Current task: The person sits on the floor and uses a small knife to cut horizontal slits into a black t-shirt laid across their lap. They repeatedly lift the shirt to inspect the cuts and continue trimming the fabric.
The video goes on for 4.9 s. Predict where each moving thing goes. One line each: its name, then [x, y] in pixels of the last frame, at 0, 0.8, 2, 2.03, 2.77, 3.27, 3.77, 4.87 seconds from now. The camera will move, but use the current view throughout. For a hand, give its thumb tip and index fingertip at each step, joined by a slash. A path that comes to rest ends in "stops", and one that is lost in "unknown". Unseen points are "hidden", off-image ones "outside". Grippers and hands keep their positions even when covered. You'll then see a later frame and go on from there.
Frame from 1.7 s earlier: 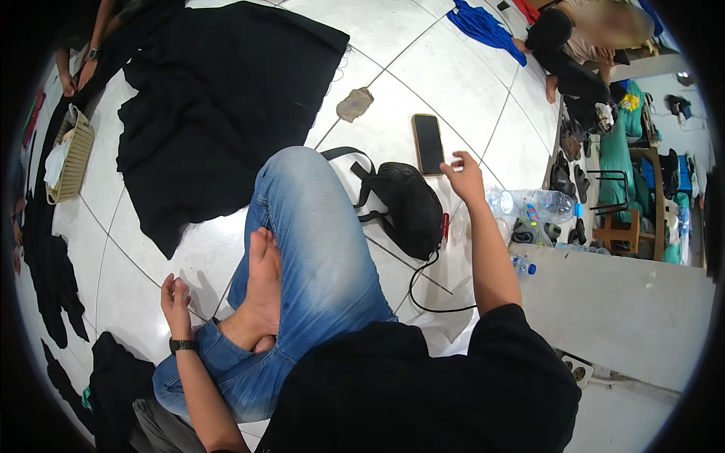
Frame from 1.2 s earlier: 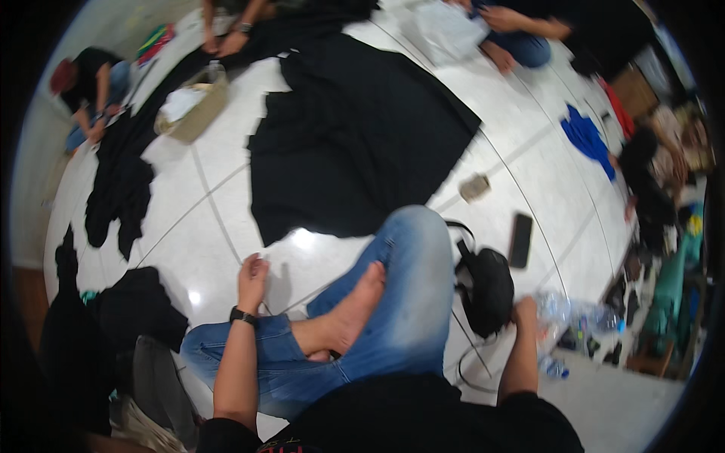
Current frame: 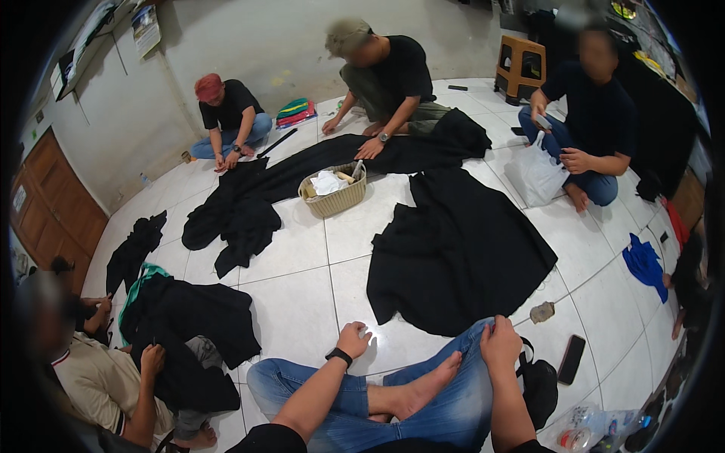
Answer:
black slitted t-shirt fabric: [459, 251] [451, 257] [403, 202] [391, 198] [339, 183] [334, 214] [389, 260] [381, 316]
small red thread snips: hidden [498, 326] [495, 285] [499, 280] hidden hidden hidden [487, 382]
left hand: [371, 333]/[363, 325] [391, 325]/[376, 306] [260, 153]/[289, 130] [239, 141]/[271, 119] unknown
right hand: [489, 327]/[496, 321] [501, 327]/[507, 323] [468, 265]/[520, 259] [468, 262]/[510, 253] [594, 37]/[585, 29] unknown

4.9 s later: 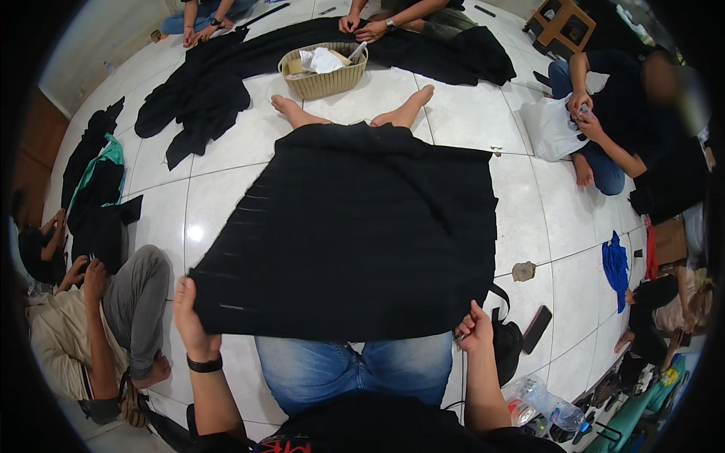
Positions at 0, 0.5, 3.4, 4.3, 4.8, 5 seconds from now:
black slitted t-shirt fabric: [357, 232] [280, 144] [294, 74] [348, 237] [350, 244] [350, 247]
small red thread snips: [462, 335] hidden hidden [527, 319] [429, 318] [429, 326]
right hand: [477, 299]/[477, 311] [624, 157]/[631, 127] unknown

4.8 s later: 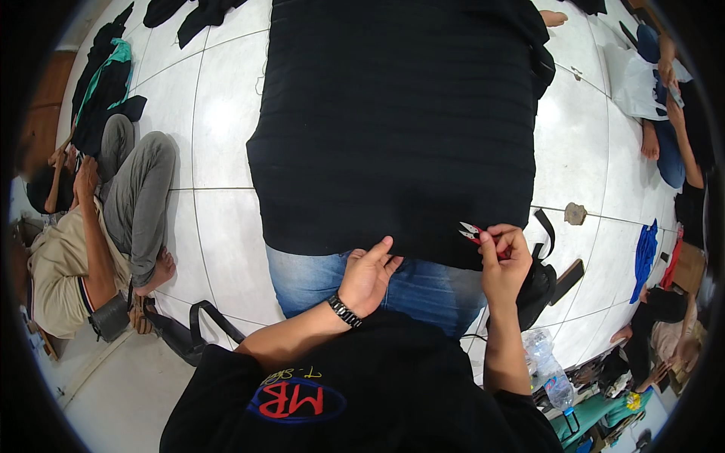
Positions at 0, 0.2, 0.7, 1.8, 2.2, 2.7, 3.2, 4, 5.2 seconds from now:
small red thread snips: [478, 236] [477, 246] [414, 255] [413, 251] [409, 249] [408, 249] [410, 250] [414, 224] [415, 196]
left hand: [387, 238]/[389, 243] [390, 244]/[389, 250] [388, 250]/[394, 250] [388, 250]/[392, 253] [387, 251]/[392, 256] [387, 250]/[391, 254] [387, 246]/[392, 259] [386, 251]/[390, 250] [388, 246]/[386, 256]
right hand: [486, 233]/[498, 244] [481, 252]/[485, 235] [408, 261]/[418, 249] [408, 255]/[413, 250] [406, 250]/[413, 250] [405, 253]/[412, 248] [406, 253]/[413, 250] [409, 227]/[417, 225] [412, 199]/[419, 197]

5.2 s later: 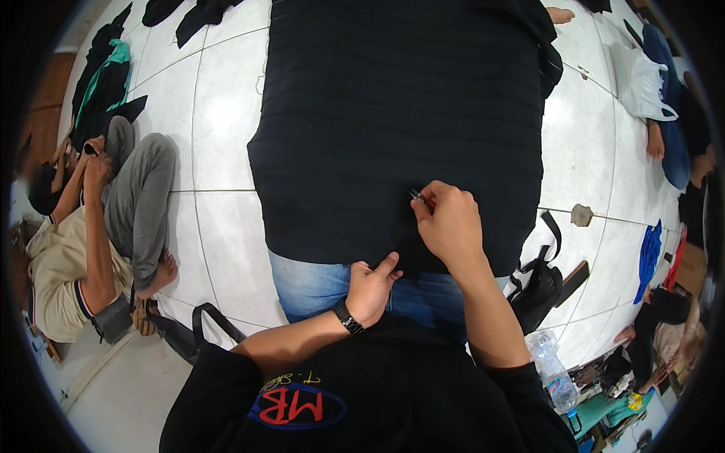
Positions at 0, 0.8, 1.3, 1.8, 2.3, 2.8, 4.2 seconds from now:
small red thread snips: [423, 199] [428, 193] [430, 175] [423, 170] [539, 224] [567, 260] [419, 197]
left hand: [394, 250]/[392, 260] [394, 250]/[395, 262] [395, 256]/[396, 257] [395, 253]/[397, 259] [257, 212]/[257, 207] [228, 250]/[230, 262] [403, 261]/[404, 215]
right hand: [419, 202]/[426, 201] [425, 194]/[433, 193] [421, 175]/[429, 175] [419, 172]/[427, 168] [541, 212]/[530, 219] [551, 252]/[558, 266] [417, 201]/[425, 201]

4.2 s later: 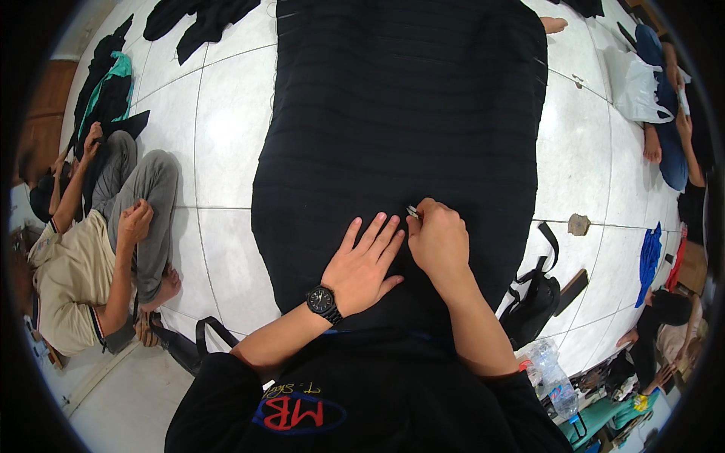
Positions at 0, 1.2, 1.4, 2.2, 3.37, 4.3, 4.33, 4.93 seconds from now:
small red thread snips: [416, 214] [418, 191] hidden hidden [416, 238] [424, 222] [424, 219] [415, 208]
right hand: [414, 218]/[422, 218] [415, 192]/[423, 189] [413, 193]/[420, 192] [529, 239]/[530, 246] [413, 243]/[423, 237] [420, 224]/[428, 227] [419, 221]/[427, 223] [413, 208]/[422, 215]

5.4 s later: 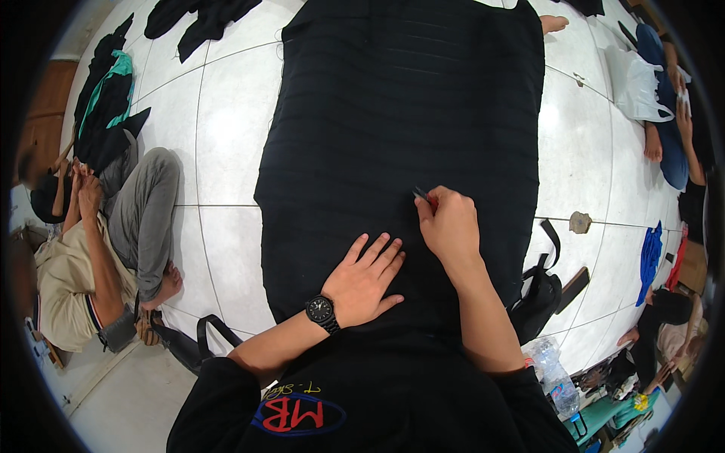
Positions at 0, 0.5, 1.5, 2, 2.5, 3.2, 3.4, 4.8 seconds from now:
small red thread snips: [427, 198] [426, 182] [564, 230] [560, 262] [560, 254] [421, 216] [419, 214] [421, 189]
right hand: [422, 198]/[430, 203] [423, 183]/[432, 185] [558, 214]/[549, 227] [548, 250]/[552, 262] [549, 255]/[549, 258] [419, 219]/[428, 220] [418, 215]/[427, 219] [417, 189]/[426, 193]

